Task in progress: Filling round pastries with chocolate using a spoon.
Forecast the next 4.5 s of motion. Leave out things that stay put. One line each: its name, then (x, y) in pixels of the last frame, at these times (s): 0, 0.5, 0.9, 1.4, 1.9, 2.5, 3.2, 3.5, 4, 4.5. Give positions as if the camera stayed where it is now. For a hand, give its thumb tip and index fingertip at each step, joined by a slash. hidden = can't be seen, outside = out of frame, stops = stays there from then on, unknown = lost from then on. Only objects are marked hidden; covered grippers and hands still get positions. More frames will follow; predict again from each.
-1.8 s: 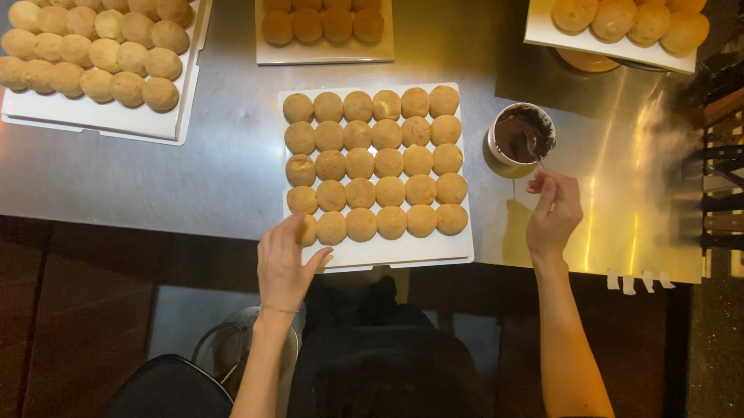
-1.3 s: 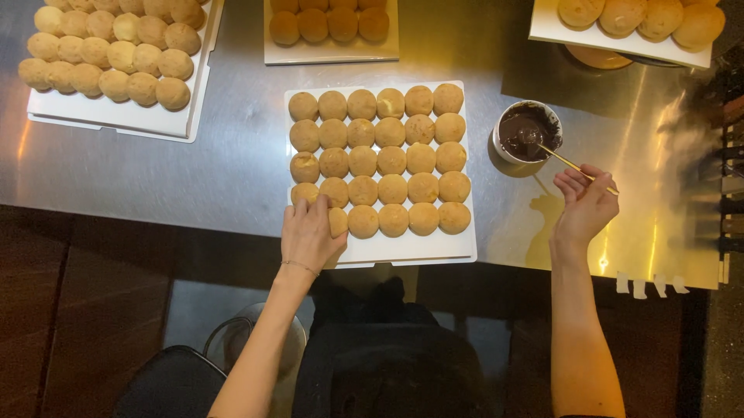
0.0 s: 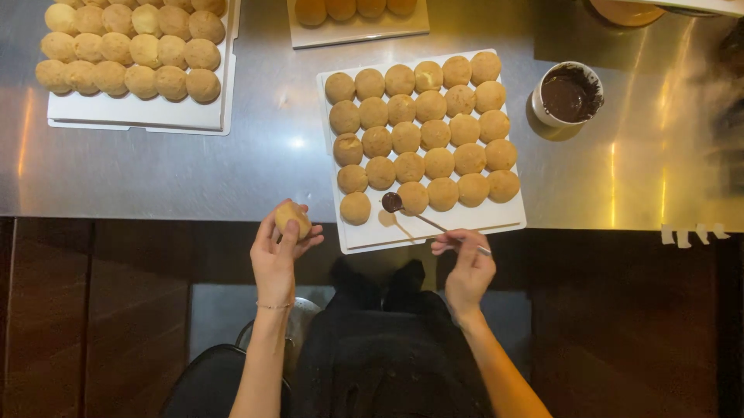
long thin metal spoon: (435, 225) (398, 228) (426, 223) (440, 202) (513, 184) (583, 124) (573, 125) (581, 126) (498, 200) (425, 221)
round golden pastry: (292, 221) (300, 221) (297, 218) (364, 201) (376, 199) hidden hidden (384, 197) stops
round golden pastry: (413, 197) (413, 197) (413, 197) (413, 197) (413, 197) (413, 197) (412, 186) (382, 181) (320, 191) (328, 205)
left hand: (293, 221)/(293, 201) (310, 234)/(294, 203) (312, 233)/(287, 197) (370, 215)/(357, 182) (381, 217)/(380, 188) (429, 204)/(406, 170) (432, 191)/(413, 169) (380, 173)/(394, 173) (322, 187)/(316, 166) (341, 215)/(323, 185)
right hand: (476, 237)/(455, 234) (408, 250)/(406, 244) (467, 237)/(447, 231) (478, 223)/(462, 220) (557, 206)/(534, 201) (583, 130)/(578, 127) (601, 150)/(590, 141) (601, 151)/(594, 141) (548, 212)/(522, 208) (432, 244)/(432, 236)

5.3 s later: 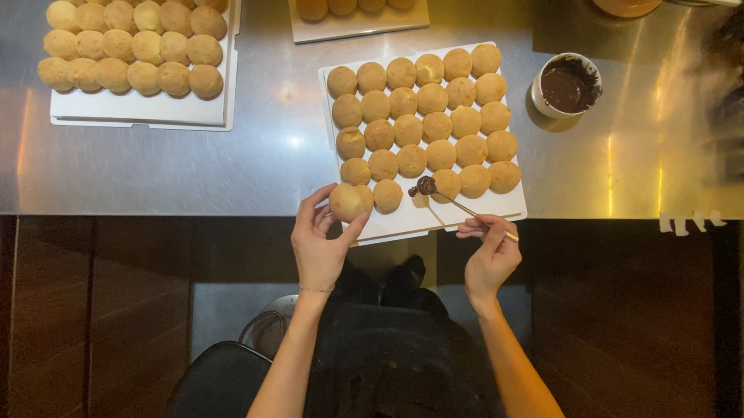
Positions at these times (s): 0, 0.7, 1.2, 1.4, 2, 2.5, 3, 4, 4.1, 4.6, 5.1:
long thin metal spoon: (467, 211) (515, 184) (592, 155) (635, 123) (618, 97) (583, 115) (623, 113) (465, 211) (466, 211) (494, 210) (502, 189)
round golden pastry: (346, 202) (414, 189) (422, 190) (424, 189) hidden hidden (408, 191) stops
round golden pastry: (445, 186) (445, 186) (445, 186) (445, 186) (445, 186) (460, 182) (377, 184) (354, 211) (354, 210) (355, 209) (433, 190)
left hand: (364, 216)/(336, 185) (427, 200)/(416, 172) (438, 190)/(441, 171) (444, 198)/(446, 167) (470, 186)/(451, 162) (481, 186)/(471, 156) (364, 173)/(383, 157) (362, 216)/(347, 190) (366, 218)/(350, 193) (379, 223)/(348, 192) (446, 203)/(426, 171)
right hand: (493, 222)/(479, 216) (565, 197)/(542, 195) (648, 167)/(616, 166) (692, 133)/(653, 129) (643, 101)/(623, 104) (613, 136)/(601, 126) (677, 130)/(652, 127) (475, 232)/(474, 226) (473, 232)/(473, 225) (525, 223)/(507, 218) (546, 201)/(526, 201)

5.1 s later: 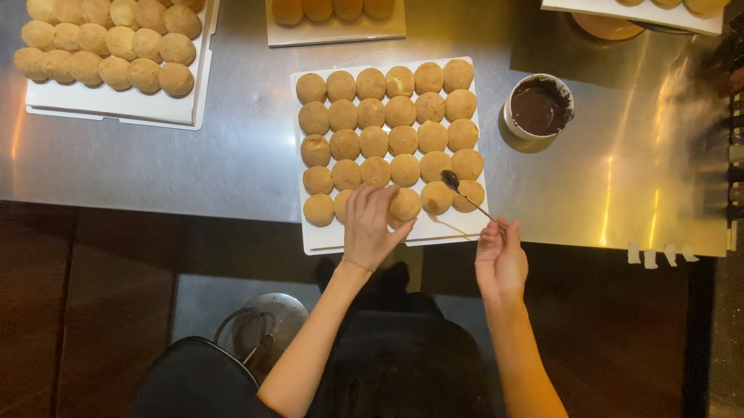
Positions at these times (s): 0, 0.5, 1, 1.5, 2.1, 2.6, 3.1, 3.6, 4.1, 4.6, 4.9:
long thin metal spoon: (478, 208) (524, 194) (565, 134) (583, 145) (577, 143) (531, 194) (441, 215) (452, 215) (472, 220) (479, 215) (509, 223)
round golden pastry: (403, 204) (417, 193) hidden hidden (403, 193) stops
round golden pastry: (436, 197) (436, 197) (436, 197) (443, 199) (441, 181) (324, 178) (318, 193) (329, 197) (342, 201) (415, 202) (416, 199)
left hand: (410, 220)/(391, 187) (420, 211)/(409, 182) (461, 211)/(439, 178) (462, 198)/(445, 175) (469, 188)/(450, 157) (309, 175)/(335, 162) (310, 197)/(317, 178) (333, 210)/(315, 180) (359, 219)/(328, 184) (425, 216)/(406, 187) (423, 211)/(413, 183)
right hand: (519, 224)/(500, 222) (576, 209)/(552, 206) (576, 140)/(569, 140) (630, 159)/(605, 153) (605, 166)/(592, 156) (590, 212)/(559, 207) (448, 237)/(449, 232) (460, 235)/(458, 231) (512, 234)/(492, 229) (517, 234)/(501, 231) (554, 245)/(534, 240)

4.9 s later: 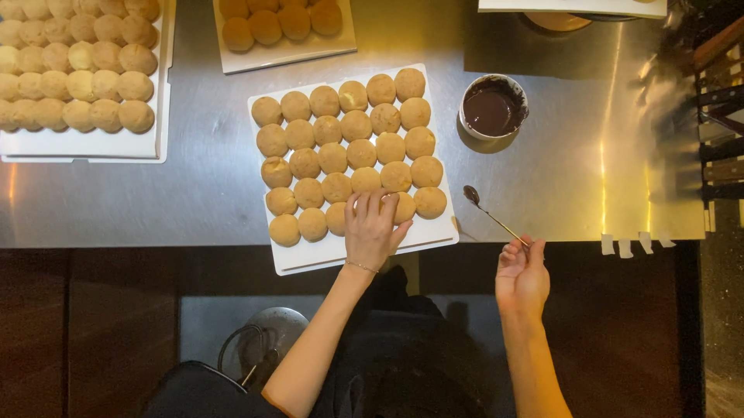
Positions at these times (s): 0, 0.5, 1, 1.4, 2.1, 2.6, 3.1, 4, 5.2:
long thin metal spoon: (499, 223) (536, 187) (517, 137) (537, 119) (522, 131) (425, 237) (422, 244) (516, 136) (516, 128)
round golden pastry: (401, 208) (399, 204) (386, 209) stops
round golden pastry: (430, 202) (430, 202) (430, 202) (435, 206) (332, 220) (313, 226) (319, 234) (426, 213) (421, 200)
left hand: (407, 221)/(393, 195) (403, 217)/(395, 190) (439, 212)/(414, 182) (444, 220)/(431, 186) (305, 224)/(328, 202) (311, 233)/(310, 207) (334, 246)/(314, 217) (432, 223)/(416, 202) (435, 180)/(412, 157)
right hand: (545, 243)/(525, 239) (598, 219)/(568, 210) (512, 149)/(507, 144) (563, 126)/(540, 129) (547, 150)/(540, 145) (452, 249)/(447, 245) (448, 257)/(445, 254) (542, 145)/(527, 139) (429, 223)/(443, 192)

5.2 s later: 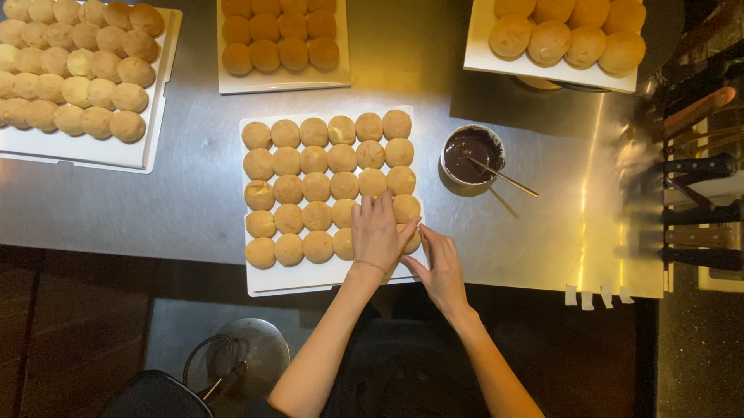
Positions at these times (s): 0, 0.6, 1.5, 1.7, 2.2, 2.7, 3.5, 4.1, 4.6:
long thin metal spoon: (499, 174) (478, 180) (497, 171) (512, 165) (418, 222) (425, 222) (452, 214) (488, 206) (479, 176)
round golden pastry: (406, 209) (406, 206) (331, 196) (328, 196) (320, 203) (330, 205) (390, 211) (394, 205) (394, 205)
left hand: (417, 216)/(396, 192) (415, 216)/(400, 192) (300, 197)/(339, 184) (300, 200)/(332, 183) (296, 208)/(327, 196) (320, 210)/(337, 197) (405, 222)/(378, 198) (406, 206)/(376, 192) (406, 183)/(377, 165)
right hand: (408, 256)/(424, 227) (490, 187)/(489, 180) (514, 192)/(510, 187) (545, 188)/(530, 184) (430, 238)/(431, 234) (445, 235)/(441, 232) (485, 224)/(475, 226) (530, 215)/(510, 215) (492, 187)/(487, 185)

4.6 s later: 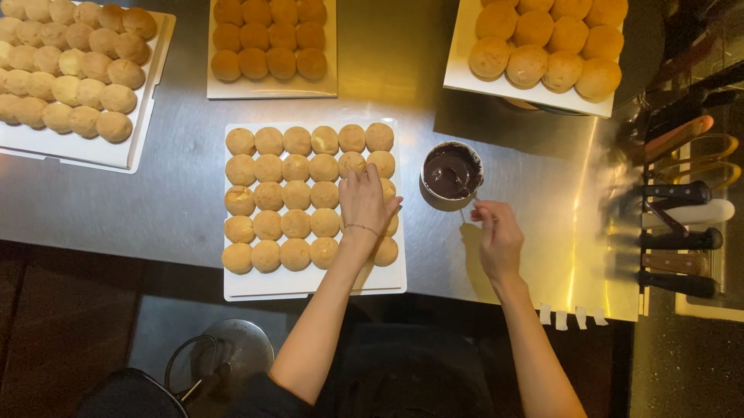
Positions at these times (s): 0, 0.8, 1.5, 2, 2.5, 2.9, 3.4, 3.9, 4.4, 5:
long thin metal spoon: (475, 196) (488, 198) (414, 209) (423, 204) (442, 200) (487, 201) (513, 194) (487, 186) (491, 186) (400, 179)
round golden pastry: (385, 192) (385, 167) (335, 171) (341, 174) (365, 173) (389, 188) stops
round golden pastry: (381, 165) (381, 165) (381, 165) (381, 165) (381, 165) (381, 165) (381, 165) (392, 158) (324, 132) (305, 143)
left hand: (403, 197)/(375, 178) (403, 176)/(374, 161) (318, 170)/(336, 155) (344, 173)/(338, 159) (377, 180)/(351, 160) (400, 197)/(380, 172) (408, 180)/(379, 167) (401, 169)/(378, 147) (304, 125)/(332, 129) (303, 141)/(312, 137)
right hand: (488, 208)/(483, 205) (516, 216)/(506, 213) (429, 225)/(427, 222) (439, 216)/(436, 216) (489, 211)/(471, 212) (535, 220)/(513, 217) (555, 209)/(535, 207) (513, 198)/(502, 195) (529, 205)/(514, 203) (411, 189)/(410, 187)

